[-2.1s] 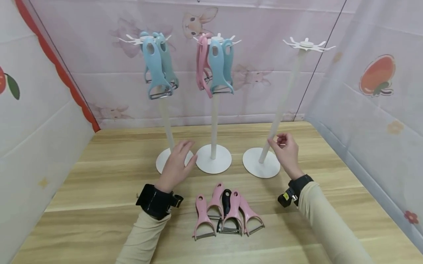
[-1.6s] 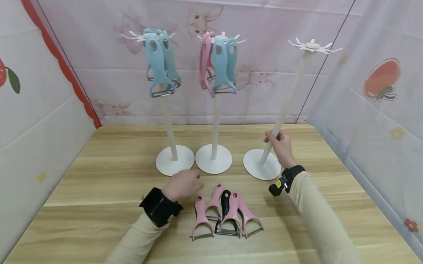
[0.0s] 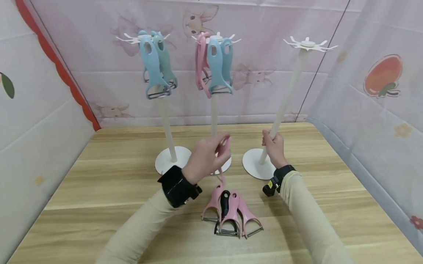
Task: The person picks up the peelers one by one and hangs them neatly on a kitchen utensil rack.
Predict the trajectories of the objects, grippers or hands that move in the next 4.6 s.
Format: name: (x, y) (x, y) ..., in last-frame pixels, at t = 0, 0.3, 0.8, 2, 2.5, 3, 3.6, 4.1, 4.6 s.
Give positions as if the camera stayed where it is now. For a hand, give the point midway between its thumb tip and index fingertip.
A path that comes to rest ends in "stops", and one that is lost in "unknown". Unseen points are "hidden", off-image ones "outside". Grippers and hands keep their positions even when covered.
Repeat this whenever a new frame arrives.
pink peeler: (221, 153) (247, 131) (286, 101) (333, 49) (323, 49) (315, 71) stops
left hand: (226, 143) (250, 118) (289, 98) (323, 57) (317, 50) (293, 92) (242, 157) (219, 186) (212, 197)

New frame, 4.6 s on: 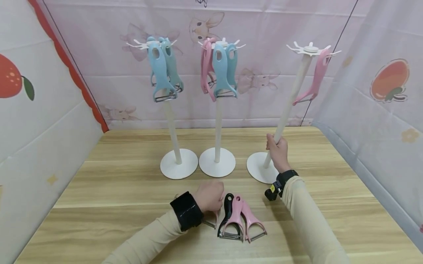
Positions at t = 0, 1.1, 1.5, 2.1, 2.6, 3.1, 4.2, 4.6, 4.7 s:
pink peeler: (214, 209) (236, 180) (258, 149) (277, 116) (300, 82) (311, 74) (304, 79) stops
left hand: (215, 199) (237, 175) (257, 145) (274, 113) (297, 86) (304, 77) (290, 100) (267, 135) (262, 144)

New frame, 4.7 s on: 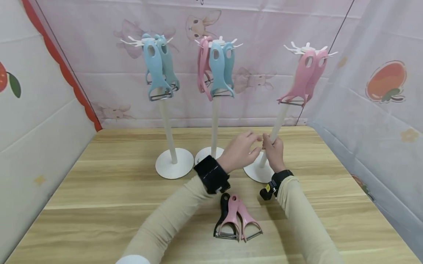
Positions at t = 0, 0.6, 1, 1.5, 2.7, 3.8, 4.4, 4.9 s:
pink peeler: (231, 216) (231, 216) (231, 216) (232, 221) (252, 149) (283, 68) (288, 75) (287, 76)
left hand: (258, 144) (232, 187) (235, 205) (235, 209) (250, 145) (281, 76) (281, 93) (264, 121)

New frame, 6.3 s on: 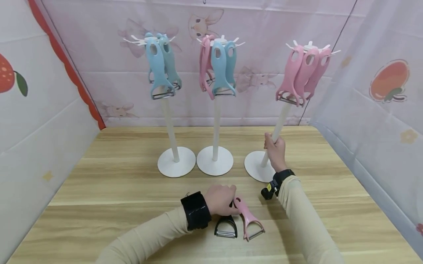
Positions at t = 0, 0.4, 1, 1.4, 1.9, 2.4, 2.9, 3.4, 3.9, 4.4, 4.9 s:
black peeler: (226, 218) (222, 219) (224, 193) (244, 153) (265, 111) (271, 78) (281, 64) (286, 71) (282, 76) stops
left hand: (232, 204) (226, 203) (230, 184) (247, 146) (266, 103) (271, 69) (279, 59) (281, 69) (266, 117) (244, 188) (248, 209)

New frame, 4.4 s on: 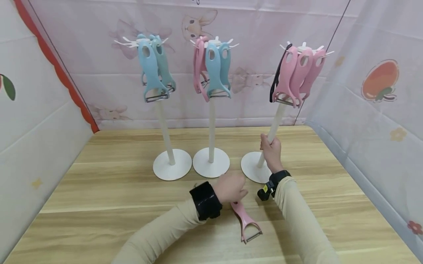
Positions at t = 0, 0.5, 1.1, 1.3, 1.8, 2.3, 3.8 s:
pink peeler: (245, 219) (246, 220) (237, 222) (238, 211) (254, 130) (261, 87) hidden
left hand: (240, 190) (245, 210) (238, 211) (244, 198) (253, 127) (259, 85) unknown

